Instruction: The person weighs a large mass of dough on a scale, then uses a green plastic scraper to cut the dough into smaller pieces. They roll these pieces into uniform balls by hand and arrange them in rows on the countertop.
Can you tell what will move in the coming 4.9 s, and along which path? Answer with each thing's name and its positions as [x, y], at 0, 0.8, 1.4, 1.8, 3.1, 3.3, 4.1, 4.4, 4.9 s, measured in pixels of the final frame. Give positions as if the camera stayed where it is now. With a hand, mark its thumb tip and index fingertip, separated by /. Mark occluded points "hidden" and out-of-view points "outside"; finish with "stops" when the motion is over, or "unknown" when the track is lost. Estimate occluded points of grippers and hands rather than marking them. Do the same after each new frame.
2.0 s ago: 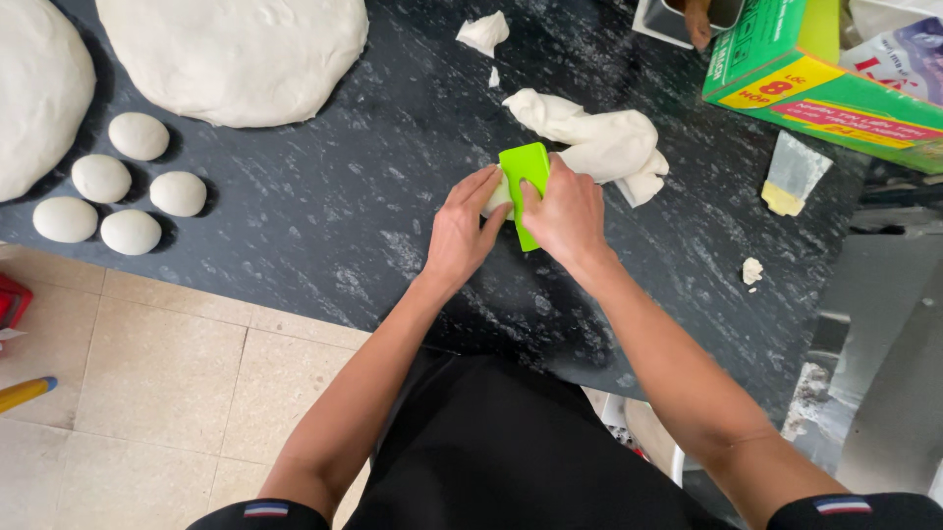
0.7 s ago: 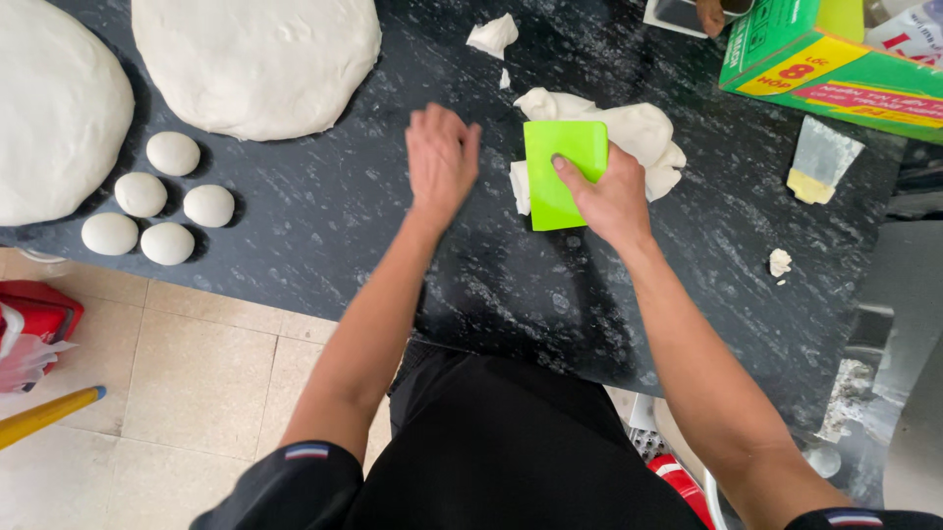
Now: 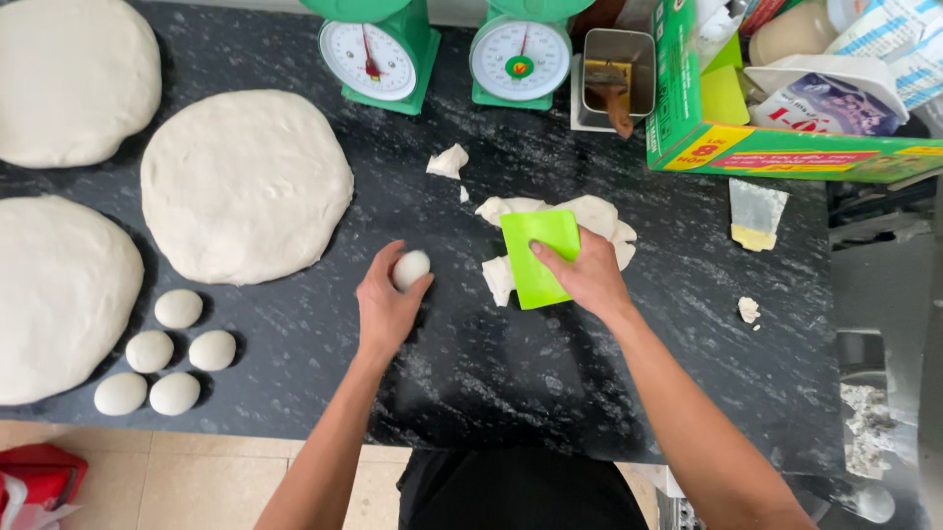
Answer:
green plastic scraper: [541, 256] [558, 242] [560, 253] [541, 255] [473, 287] [473, 280] [475, 274] [540, 262] [523, 273]
small dough ball: [411, 269] outside outside [502, 35] [402, 304] [391, 335] [245, 302] stops
left hand: [428, 274]/[402, 240] outside outside [496, 115]/[493, 70] [407, 264]/[396, 271] [394, 313]/[380, 314] [261, 301]/[207, 285] [477, 283]/[459, 252] [512, 299]/[506, 272]
right hand: [534, 247]/[540, 231] [554, 231]/[560, 218] [554, 242]/[558, 230] [537, 246]/[542, 225] [464, 282]/[469, 270] [466, 273]/[472, 260] [470, 269]/[477, 254] [534, 253]/[536, 233] [518, 265]/[520, 251]

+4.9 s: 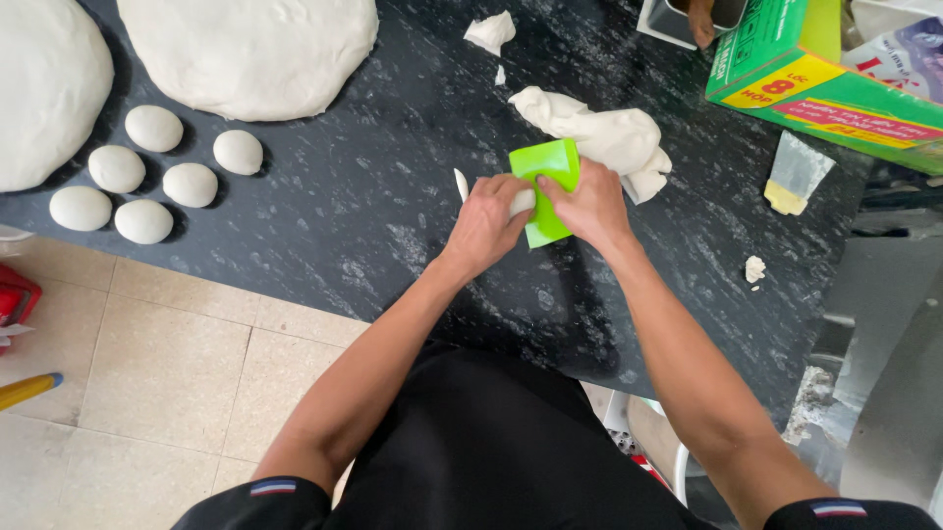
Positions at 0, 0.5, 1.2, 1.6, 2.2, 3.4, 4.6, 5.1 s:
green plastic scraper: [547, 188] [561, 199] [557, 193] [551, 190] [517, 190] [589, 183] [557, 184] [560, 178]
small dough ball: [520, 202] [450, 237] [464, 163] [421, 176] [371, 190] [237, 207] stops
small dough ball: hidden hidden hidden hidden hidden [558, 183] [466, 221] [415, 190]
left hand: [527, 215]/[528, 185] [466, 234]/[454, 213] [479, 165]/[465, 157] [469, 171]/[455, 171] [386, 195]/[361, 161] [563, 203]/[558, 152] [478, 203]/[461, 192] [432, 167]/[419, 161]
right hand: [544, 179]/[549, 164] [556, 188]/[561, 171] [552, 181]/[559, 163] [545, 175]/[555, 159] [505, 182]/[515, 168] [585, 174]/[600, 163] [554, 172]/[559, 158] [553, 166]/[558, 151]

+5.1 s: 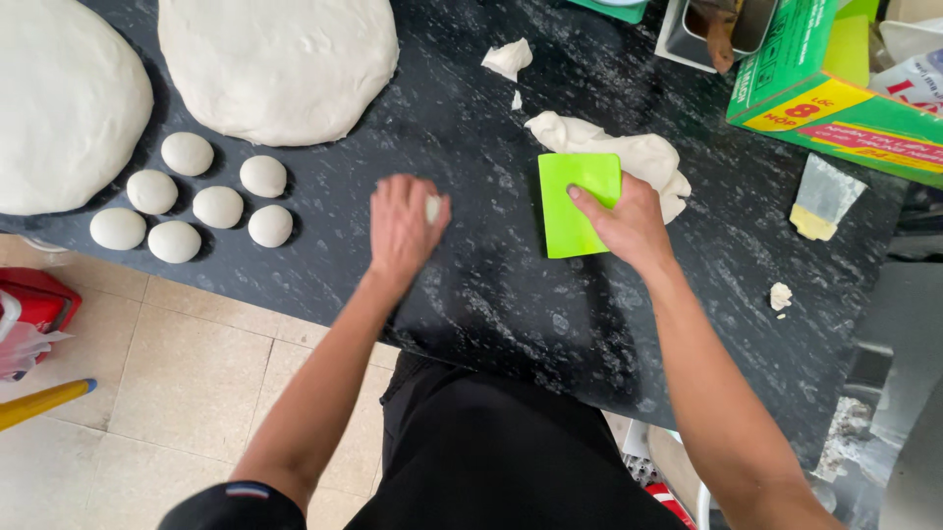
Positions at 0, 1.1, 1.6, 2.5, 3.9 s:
green plastic scraper: [579, 203] [493, 213] [572, 178] [555, 210] [623, 205]
small dough ball: [432, 209] [240, 244] [220, 263] stops
small dough ball: hidden hidden hidden [553, 239] [469, 214]
left hand: [450, 191]/[437, 185] [264, 246]/[232, 227] [384, 225]/[346, 197] [564, 240]/[546, 222] [497, 206]/[482, 193]
right hand: [572, 191]/[577, 175] [479, 205]/[488, 192] [557, 183]/[570, 161] [569, 212]/[574, 200] [622, 183]/[633, 173]

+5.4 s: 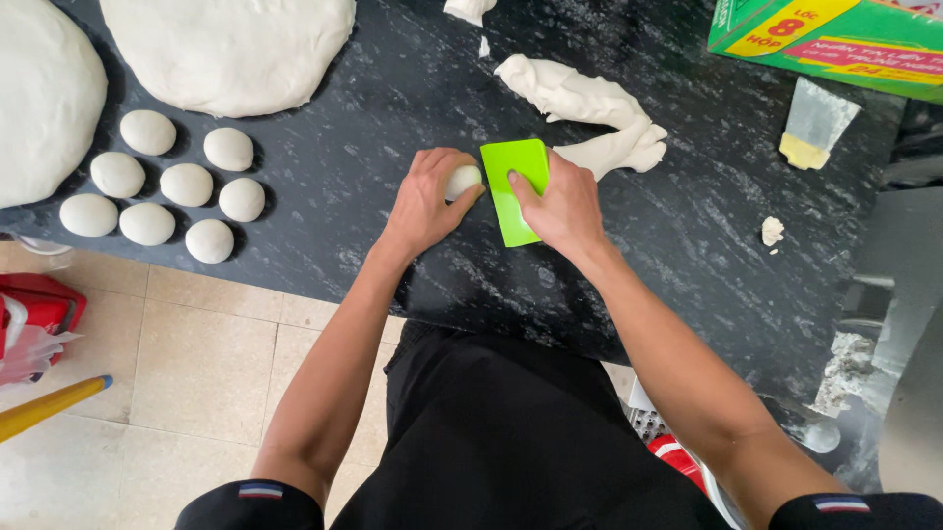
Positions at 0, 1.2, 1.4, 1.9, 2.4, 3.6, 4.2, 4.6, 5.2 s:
green plastic scraper: [517, 188] [478, 191] [469, 195] [624, 164] [605, 171] [533, 173] [501, 187] [470, 189] [472, 173]
small dough ball: [463, 183] [399, 193] [327, 180] [271, 132] stops
small dough ball: hidden hidden hidden hidden [573, 177] hidden [431, 196] [433, 191] [402, 199]
left hand: [477, 195]/[469, 157] [399, 180]/[380, 173] [335, 186]/[299, 159] [369, 153]/[349, 126] [581, 192]/[570, 147] [466, 201]/[452, 198] [440, 209]/[423, 168] [444, 197]/[436, 173] [417, 142]/[403, 149]
right hand: [513, 174]/[520, 162] [466, 175]/[473, 161] [459, 180]/[467, 166] [611, 152]/[624, 135] [599, 158]/[614, 144] [525, 161]/[533, 149] [491, 171]/[497, 158] [465, 176]/[476, 162] [464, 162]/[472, 149]

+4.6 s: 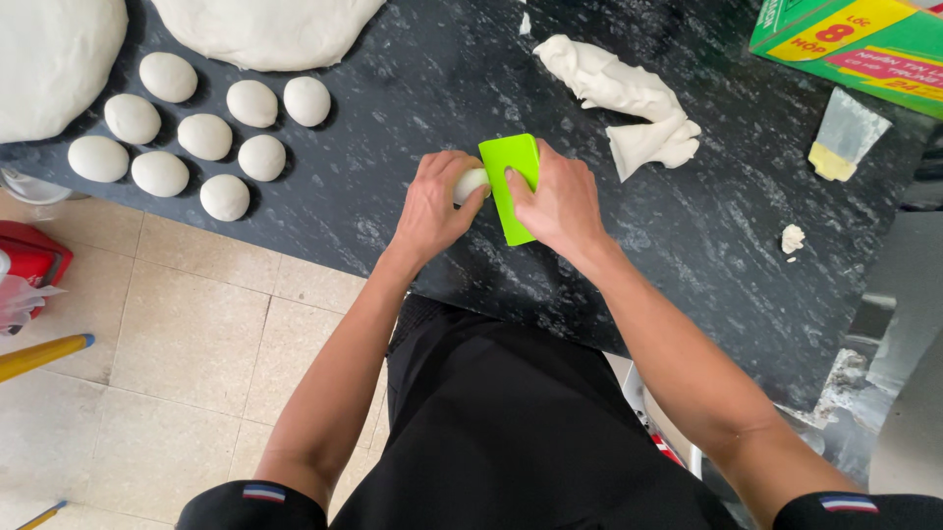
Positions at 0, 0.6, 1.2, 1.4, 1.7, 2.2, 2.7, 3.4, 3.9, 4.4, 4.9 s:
green plastic scraper: [513, 185] [515, 169] [526, 166] [510, 169] [469, 180] [383, 190] [445, 195] [693, 144] [642, 169] [510, 180] [599, 161]
small dough ball: [470, 184] [437, 189] [405, 195] [395, 144] [339, 198] [45, 170] [60, 175] stops
small dough ball: hidden hidden hidden hidden hidden hidden hidden [668, 148] [531, 154] [492, 179] [460, 180]
left hand: [483, 192]/[478, 166] [458, 133]/[444, 139] [417, 172]/[400, 168] [412, 141]/[399, 143] [358, 204]/[335, 175] [69, 162]/[23, 150] [212, 122]/[177, 90] [656, 166]/[659, 124] [542, 177]/[526, 142] [495, 184]/[486, 160] [481, 172]/[458, 161]
right hand: [510, 172]/[521, 159] [510, 157]/[518, 145] [519, 150]/[525, 137] [501, 153]/[507, 139] [457, 167]/[468, 154] [365, 179]/[384, 165] [435, 179]/[458, 151] [688, 132]/[708, 122] [638, 147]/[644, 134] [510, 154]/[525, 135] [601, 132]/[610, 120]

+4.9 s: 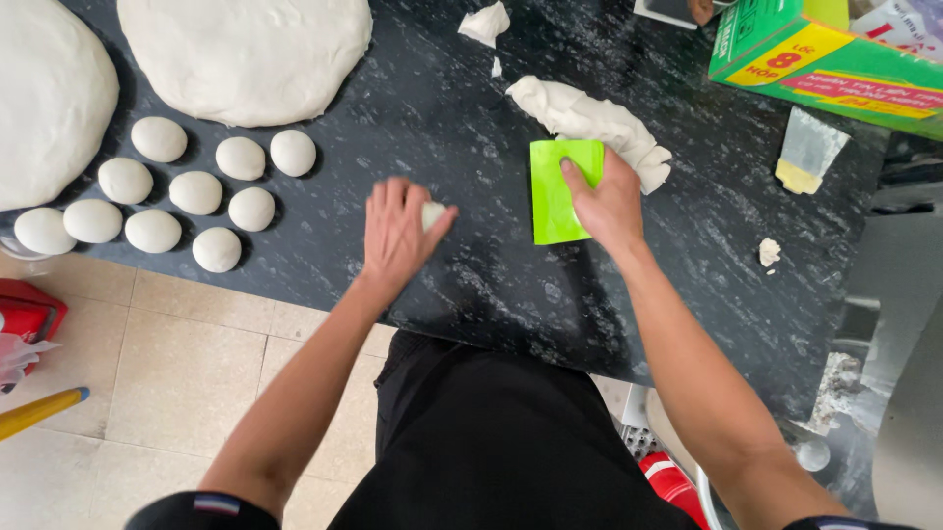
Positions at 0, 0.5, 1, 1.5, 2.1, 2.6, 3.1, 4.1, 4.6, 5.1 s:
green plastic scraper: [566, 190] [557, 191] [545, 194] [539, 192] [540, 156] [523, 4] [490, 6] [553, 135] [585, 162] [586, 165]
small dough ball: [432, 216] [423, 172] [422, 139] [430, 179] [342, 128] stops
small dough scrap: [485, 24] [485, 24] [485, 24] [485, 24] [485, 24] [486, 36] [471, 114] [484, 167] [468, 188] [454, 207]
left hand: [454, 205]/[431, 196] [447, 163]/[431, 160] [444, 135]/[432, 139] [447, 162]/[431, 162] [313, 61]/[296, 32] [480, 37]/[482, 5] [472, 105]/[465, 83] [478, 175]/[488, 143] [512, 202]/[505, 192] [512, 205]/[500, 198]
right hand: [566, 163]/[574, 150] [555, 164]/[564, 150] [542, 166]/[553, 151] [536, 164]/[547, 149] [535, 137]/[545, 118] outside outside [555, 114]/[561, 107] [591, 141]/[600, 122] [588, 143]/[595, 127]

